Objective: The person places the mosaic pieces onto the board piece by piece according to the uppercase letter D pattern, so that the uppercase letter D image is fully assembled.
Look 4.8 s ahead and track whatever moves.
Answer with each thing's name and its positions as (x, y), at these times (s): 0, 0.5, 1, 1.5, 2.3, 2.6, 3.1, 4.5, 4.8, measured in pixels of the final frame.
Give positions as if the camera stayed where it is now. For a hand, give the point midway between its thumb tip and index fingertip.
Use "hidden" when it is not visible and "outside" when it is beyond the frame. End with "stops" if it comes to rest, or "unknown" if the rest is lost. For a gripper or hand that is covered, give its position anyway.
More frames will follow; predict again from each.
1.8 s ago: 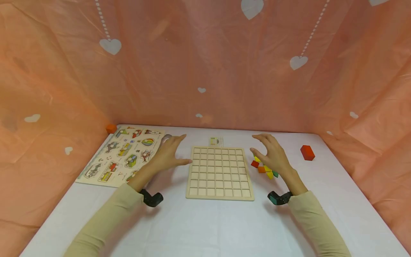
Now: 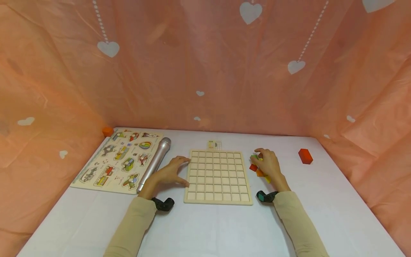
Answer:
light green square tile: (254, 158) (254, 157) (254, 156) (234, 151) (202, 157) stops
right hand: (251, 155) (250, 155) (250, 156) (229, 151) (198, 157) (197, 159) (198, 158) (259, 163) (261, 164)

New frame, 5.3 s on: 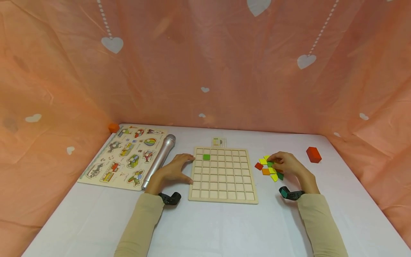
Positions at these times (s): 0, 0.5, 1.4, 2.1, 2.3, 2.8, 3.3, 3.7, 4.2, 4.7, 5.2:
light green square tile: (270, 164) (270, 164) (243, 153) (215, 157) stops
yellow mosaic tile: (266, 158) (266, 158) (266, 158) (266, 158) (266, 158) (266, 158) (266, 158) (267, 158) (268, 158) (268, 159) (251, 151)
right hand: (267, 164) (267, 164) (241, 154) (212, 157) (211, 158) (211, 158) (225, 155) (253, 155) (265, 158) (265, 159) (248, 151)

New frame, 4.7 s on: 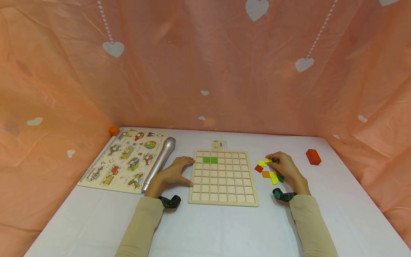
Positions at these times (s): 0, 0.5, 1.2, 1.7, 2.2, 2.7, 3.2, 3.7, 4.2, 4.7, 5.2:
yellow mosaic tile: (268, 161) (251, 153) (221, 160) stops
dark green quarter-circle tile: (274, 159) (274, 159) (274, 159) (274, 159) (274, 159) (272, 159) (271, 160) (269, 161) (259, 155) (236, 160) (230, 166)
right hand: (265, 161) (248, 153) (217, 160) (217, 161) (242, 151) (268, 156) (265, 159) (265, 161) (256, 156) (232, 161) (225, 167)

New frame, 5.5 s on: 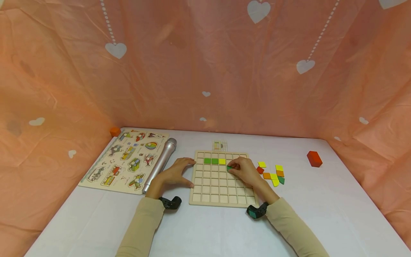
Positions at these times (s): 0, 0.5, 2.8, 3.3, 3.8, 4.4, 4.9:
red square tile: (260, 170) hidden (230, 175) stops
right hand: (226, 169) (233, 164) (227, 176) (231, 174) (263, 170) (278, 179) (281, 177)

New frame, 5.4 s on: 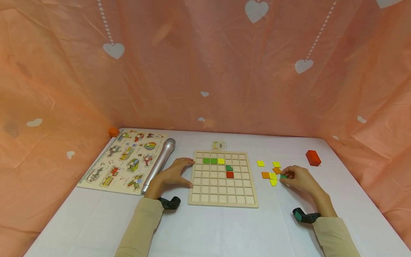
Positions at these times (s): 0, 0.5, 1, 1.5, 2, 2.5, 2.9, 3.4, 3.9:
dark green quarter-circle tile: (283, 177) (253, 174) (232, 181) stops
right hand: (278, 178) (249, 176) (227, 183) (226, 183) (227, 183) (256, 176) (271, 183) (270, 185) (263, 185)

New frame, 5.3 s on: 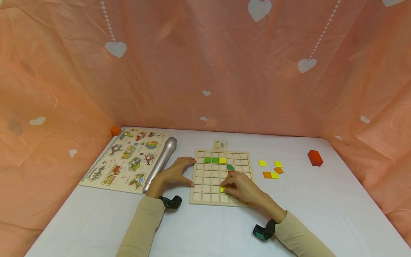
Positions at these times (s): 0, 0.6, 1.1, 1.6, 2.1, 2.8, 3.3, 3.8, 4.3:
orange square tile: (267, 175) (267, 175) (267, 175) (267, 175) (246, 174) (216, 189) stops
right hand: (220, 189) (250, 171) (264, 176) (263, 176) (242, 175) (212, 190) (212, 192) (236, 173) (270, 164)

